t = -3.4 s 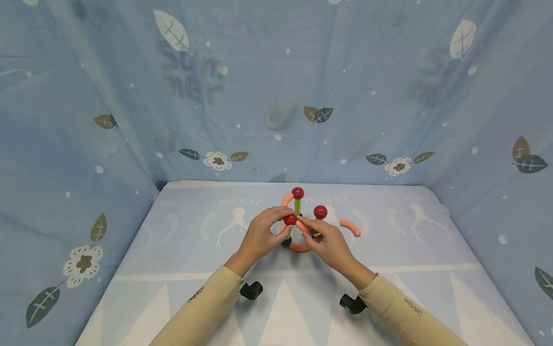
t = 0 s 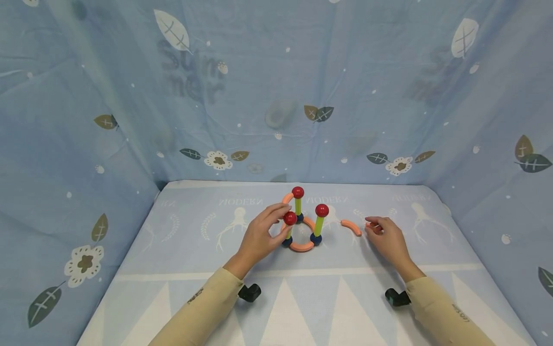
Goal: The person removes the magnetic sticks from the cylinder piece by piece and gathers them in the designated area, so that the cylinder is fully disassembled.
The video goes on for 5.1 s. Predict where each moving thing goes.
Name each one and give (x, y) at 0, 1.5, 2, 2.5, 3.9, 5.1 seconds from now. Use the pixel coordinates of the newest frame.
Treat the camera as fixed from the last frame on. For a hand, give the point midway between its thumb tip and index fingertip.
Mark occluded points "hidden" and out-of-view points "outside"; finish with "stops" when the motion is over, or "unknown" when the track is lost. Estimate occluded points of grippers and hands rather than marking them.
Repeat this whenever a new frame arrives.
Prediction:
curved orange magnetic stick: (286, 200) (285, 203) (285, 203) (286, 203) (287, 213) (286, 213)
red magnetic ball: (290, 218) (290, 218) (291, 218) (290, 218) (302, 224) (302, 225)
left hand: (288, 219) (284, 239) (285, 239) (285, 239) (292, 249) (282, 236)
right hand: (365, 224) (315, 237) (314, 236) (314, 235) (318, 229) (319, 232)

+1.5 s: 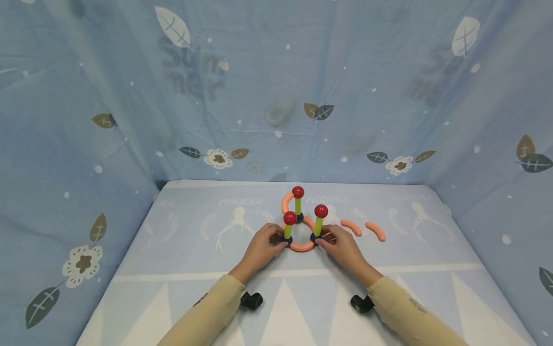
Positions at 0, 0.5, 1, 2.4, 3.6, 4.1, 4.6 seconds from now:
curved orange magnetic stick: (285, 203) (285, 202) (285, 202) (287, 213) stops
red magnetic ball: (289, 218) (290, 218) (290, 218) (302, 224) stops
left hand: (284, 239) (284, 239) (284, 240) (292, 249) (282, 236) (280, 222) (287, 219)
right hand: (315, 237) (314, 236) (314, 235) (318, 229) (319, 232) (303, 245) (295, 249)

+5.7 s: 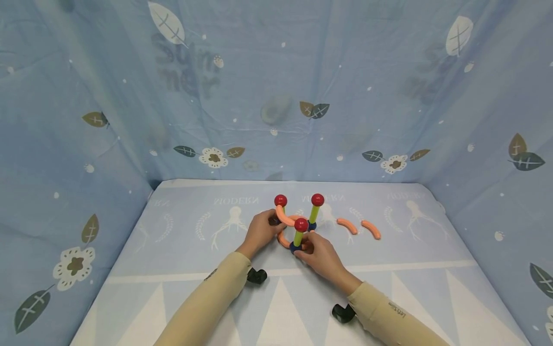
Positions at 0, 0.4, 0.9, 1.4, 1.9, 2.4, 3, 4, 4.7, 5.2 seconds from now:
curved orange magnetic stick: (283, 216) (285, 218) (286, 222) (290, 224) (293, 225) stops
red magnetic ball: (302, 225) (304, 224) (306, 222) (309, 220) stops
left hand: (282, 222) (280, 224) (275, 229) (273, 234) (274, 235) (274, 236) (266, 225) (299, 229) (299, 232) (294, 231)
right hand: (295, 249) (297, 248) (300, 247) (303, 245) (306, 243) (307, 241) (312, 229) (308, 219) stops

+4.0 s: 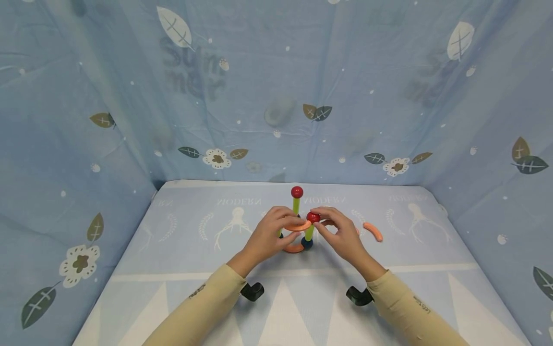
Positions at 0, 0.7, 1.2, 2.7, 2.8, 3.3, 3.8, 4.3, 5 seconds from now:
curved orange magnetic stick: (298, 228) (297, 229) (295, 229) (287, 229) stops
left hand: (301, 230) (301, 233) (296, 232) (296, 226) (295, 224) (282, 216) stops
right hand: (311, 220) (310, 218) (310, 218) (310, 218) (311, 218) (314, 222) (304, 235) (289, 234) (283, 229)

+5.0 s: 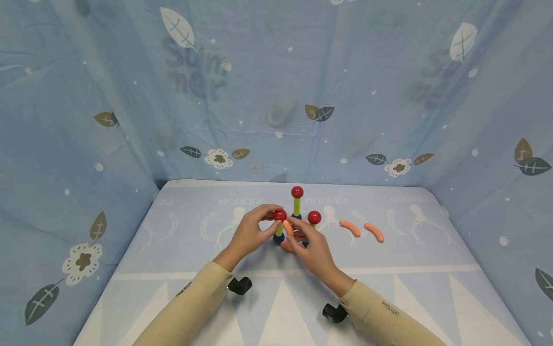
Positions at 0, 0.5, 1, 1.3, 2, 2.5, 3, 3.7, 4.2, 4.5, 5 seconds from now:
curved orange magnetic stick: (289, 229) (290, 229) (292, 229) (292, 237) (319, 249) (337, 241) (342, 235) stops
left hand: (280, 217) (281, 217) (281, 216) (280, 216) (281, 216) (280, 216) (278, 219) (274, 223) (273, 226) (272, 229) (275, 235)
right hand: (284, 229) (285, 227) (285, 228) (286, 237) (312, 249) (332, 242) (340, 236) (343, 236) (341, 235) (336, 235) (312, 241)

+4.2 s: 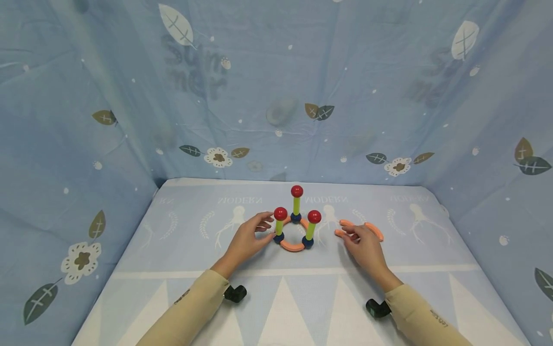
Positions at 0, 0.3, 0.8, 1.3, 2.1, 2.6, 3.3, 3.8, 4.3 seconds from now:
red magnetic ball: (314, 216) (314, 216) (315, 216) (311, 217) (301, 220) stops
left hand: (272, 225) (271, 228) (275, 234) (273, 234) (268, 228) (266, 230) (285, 238) (297, 231) (297, 231)
right hand: (341, 234) (335, 234) (312, 240) (305, 243) (297, 246) (298, 246) (307, 233) (302, 221) (297, 222)

